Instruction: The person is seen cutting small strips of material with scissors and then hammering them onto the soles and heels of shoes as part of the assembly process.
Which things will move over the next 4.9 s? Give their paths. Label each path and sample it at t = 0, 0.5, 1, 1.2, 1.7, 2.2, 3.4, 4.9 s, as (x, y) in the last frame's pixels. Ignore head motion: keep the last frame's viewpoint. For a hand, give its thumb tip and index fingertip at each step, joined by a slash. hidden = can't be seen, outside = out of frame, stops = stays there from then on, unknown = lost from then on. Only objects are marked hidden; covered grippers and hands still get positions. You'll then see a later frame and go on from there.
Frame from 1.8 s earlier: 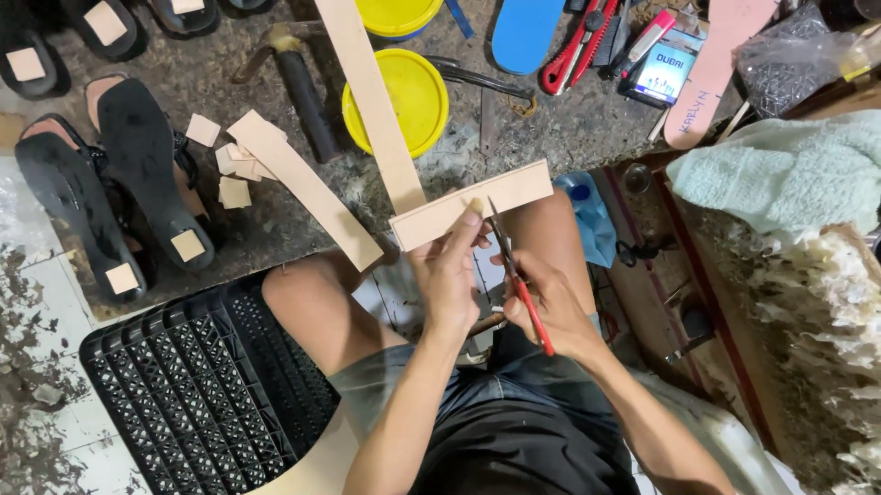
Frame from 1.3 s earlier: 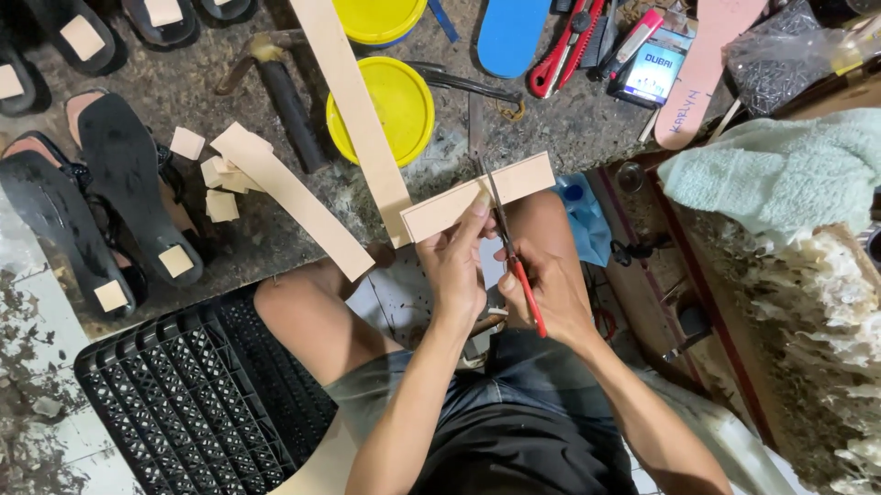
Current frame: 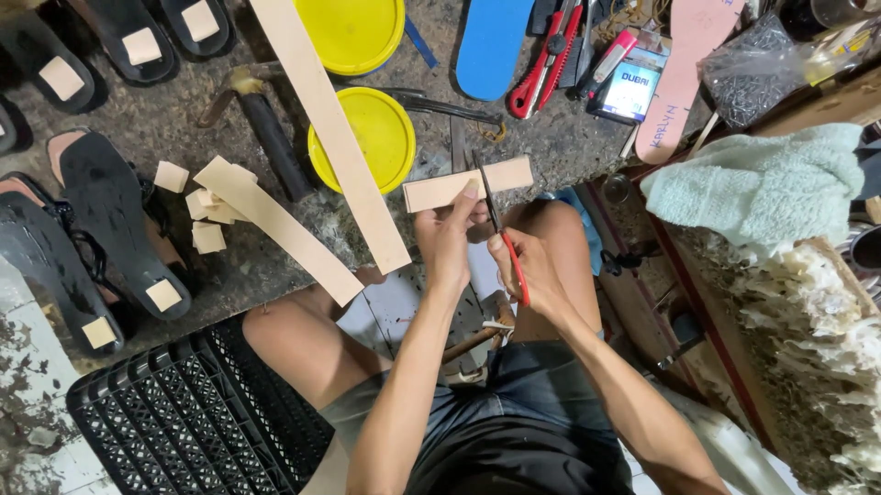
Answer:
red-handled scissors: (498, 230) (533, 235) (551, 246) (551, 245) (521, 252) (516, 247) (515, 233) (511, 241)
short layered beige strip: (465, 184) (468, 183) (448, 142) stops
small beige rectangular piece: hidden (507, 174) (526, 175) (513, 178) (495, 185) (492, 185) (493, 182) (484, 174)
left hand: (475, 188)/(471, 196) (478, 214)/(451, 193) (507, 189)/(521, 156) (509, 182)/(508, 163) (491, 195)/(468, 160) (485, 197)/(472, 162) (493, 187)/(477, 158) (482, 186)/(470, 157)
right hand: (489, 236)/(497, 264) (524, 255)/(510, 255) (551, 256)/(525, 273) (545, 264)/(524, 266) (505, 285)/(500, 250) (499, 278)/(497, 245) (499, 240)/(509, 255) (494, 254)/(503, 254)

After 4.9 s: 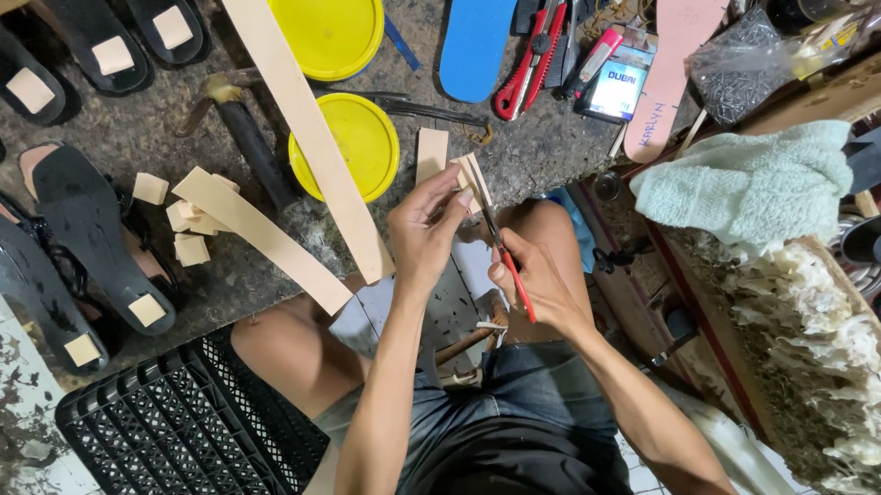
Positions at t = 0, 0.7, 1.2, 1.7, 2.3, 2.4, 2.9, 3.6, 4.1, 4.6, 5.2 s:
red-handled scissors: (501, 249) (494, 212) (499, 220) (502, 237) (502, 238) (502, 238) (500, 239) (503, 214) (507, 204) (526, 219) (524, 233)
short layered beige strip: (432, 154) (432, 154) (432, 154) (432, 154) (432, 154) (432, 154) (432, 154) (432, 154) (432, 154) (432, 154) (452, 223)
small beige rectangular piece: (471, 183) (469, 168) (455, 159) (470, 168) (474, 171) (475, 171) (473, 176) (483, 171) (476, 156) (464, 145) (464, 145)
left hand: (469, 195)/(456, 166) (471, 170)/(457, 146) (456, 167)/(436, 144) (470, 185)/(460, 160) (470, 192)/(465, 168) (471, 191)/(466, 166) (466, 181)/(460, 154) (479, 173)/(472, 149) (473, 153)/(468, 135) (439, 205)/(430, 159) (460, 233)/(448, 222)
right hand: (484, 263)/(494, 261) (475, 218)/(493, 244) (490, 232)/(484, 243) (491, 261)/(488, 250) (488, 262)/(488, 247) (490, 258)/(490, 246) (485, 255)/(503, 266) (481, 218)/(496, 243) (492, 213)/(502, 237) (518, 235)/(517, 251) (489, 267)/(492, 270)

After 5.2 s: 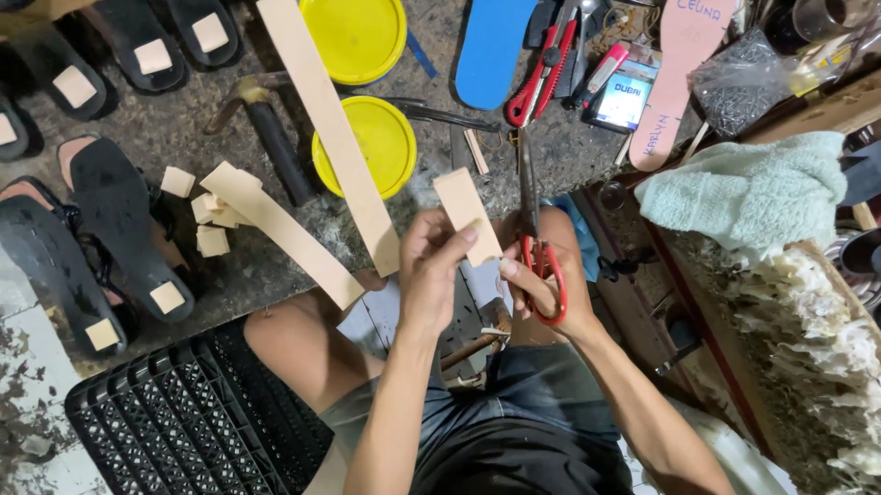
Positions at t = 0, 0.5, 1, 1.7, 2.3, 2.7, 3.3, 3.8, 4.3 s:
red-handled scissors: (533, 231) (527, 241) (509, 279) (484, 269) (467, 268) (406, 228) (448, 251) (500, 254) (508, 245)
short layered beige strip: (467, 216) (467, 272) (422, 215) (447, 222) (429, 219) (348, 181) (358, 193) (463, 185) (477, 182)
left hand: (473, 228)/(461, 219) (460, 288)/(445, 227) (413, 229)/(388, 205) (428, 232)/(417, 211) (423, 229)/(410, 207) (350, 185)/(335, 170) (378, 203)/(353, 171) (465, 202)/(445, 168) (479, 197)/(462, 166)
right hand: (499, 262)/(502, 267) (506, 286)/(507, 282) (505, 306)/(484, 285) (468, 301)/(476, 289) (445, 293)/(463, 282) (387, 238)/(421, 261) (442, 279)/(439, 270) (485, 287)/(484, 258) (488, 261)/(501, 262)

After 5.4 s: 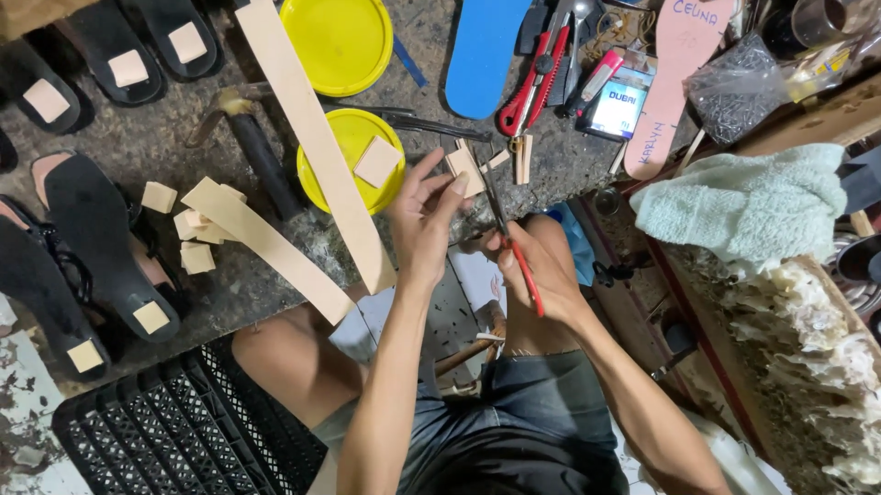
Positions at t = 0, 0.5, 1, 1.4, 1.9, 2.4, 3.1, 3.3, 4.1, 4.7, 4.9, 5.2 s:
red-handled scissors: (507, 237) (502, 250) (501, 246) (497, 225) (504, 235) (504, 253) (503, 249) (502, 246) (501, 231) (501, 216) (505, 218) (516, 228)
short layered beige strip: (465, 173) (472, 186) (473, 186) (470, 174) (463, 171) (471, 184) (477, 187) (474, 185) (473, 178) (473, 166) (469, 162) (456, 163)
left hand: (465, 183)/(441, 151) (467, 201)/(451, 163) (472, 202)/(457, 165) (474, 179)/(458, 153) (464, 179)/(444, 150) (468, 203)/(452, 163) (474, 204)/(462, 169) (471, 198)/(463, 168) (468, 175)/(462, 162) (470, 159)/(463, 147) (461, 157)/(459, 143) (455, 177)/(459, 152)
right hand: (498, 243)/(486, 244) (481, 271)/(482, 250) (477, 260)/(484, 256) (485, 228)/(497, 256) (499, 243)/(488, 245) (490, 280)/(485, 254) (485, 263)/(484, 253) (479, 250)/(485, 260) (482, 238)/(501, 263) (483, 223)/(502, 254) (491, 234)/(503, 251) (510, 240)/(510, 261)

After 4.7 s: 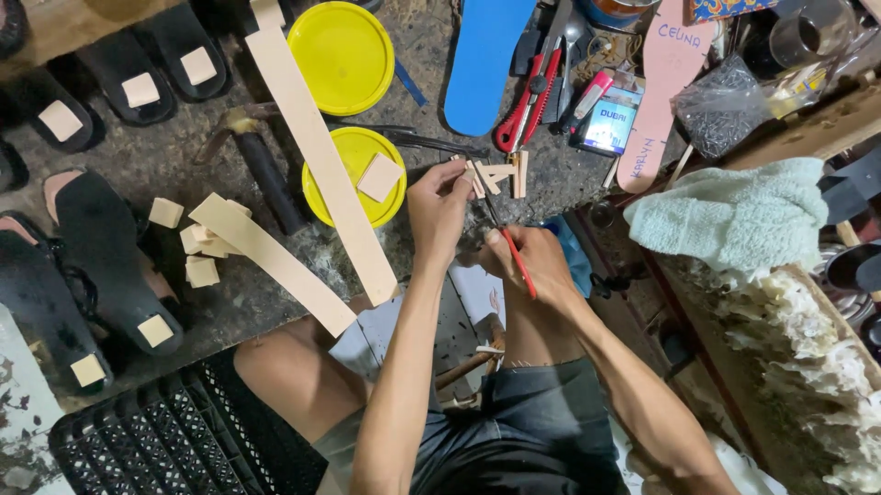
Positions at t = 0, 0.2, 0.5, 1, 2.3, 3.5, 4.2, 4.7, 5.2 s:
red-handled scissors: (501, 227) (505, 229) (516, 238) (514, 252) (496, 269) (493, 236) (499, 256) (498, 256) (496, 237)
small beige square piece: (380, 177) (380, 177) (380, 177) (390, 177) (467, 213) (457, 185) (469, 198) (469, 198) (467, 189)
left hand: (470, 172)/(464, 161) (462, 171)/(460, 157) (457, 189)/(460, 166) (397, 186)/(376, 165) (462, 228)/(449, 190) (453, 187)/(439, 164) (465, 212)/(451, 177) (466, 212)/(453, 179) (468, 193)/(456, 170)
right hand: (484, 234)/(502, 264) (491, 244)/(503, 261) (509, 250)/(510, 270) (504, 266)/(503, 279) (476, 301)/(478, 267) (480, 243)/(494, 269) (476, 284)/(483, 265) (474, 281)/(481, 263) (484, 246)/(497, 270)

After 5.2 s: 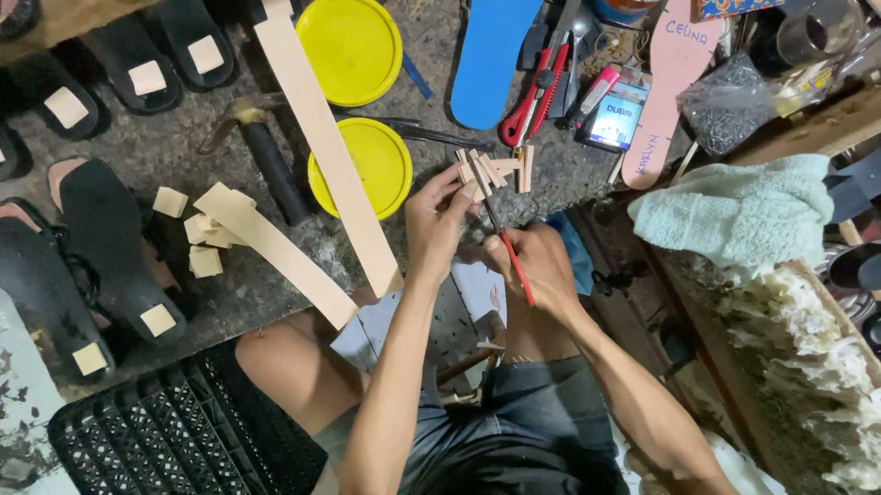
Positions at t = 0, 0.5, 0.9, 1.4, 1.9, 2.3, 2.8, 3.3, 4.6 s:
red-handled scissors: (501, 231) (509, 236) (509, 256) (507, 256) (503, 247) (500, 228) (524, 231) (514, 252) (358, 264)
long straight beige strip: (326, 154) (326, 154) (326, 154) (326, 154) (326, 154) (326, 154) (326, 154) (327, 156) (159, 302)
left hand: (474, 186)/(462, 163) (466, 184)/(451, 157) (473, 208)/(464, 175) (472, 210)/(463, 177) (475, 197)/(465, 170) (470, 180)/(460, 160) (459, 176)/(459, 158) (388, 222)/(366, 205) (273, 361)/(259, 353)
right hand: (489, 240)/(501, 264) (495, 248)/(485, 250) (493, 285)/(492, 260) (491, 278)/(488, 260) (479, 250)/(492, 268) (485, 235)/(508, 265) (516, 247)/(506, 257) (500, 262)/(505, 270) (374, 286)/(374, 267)

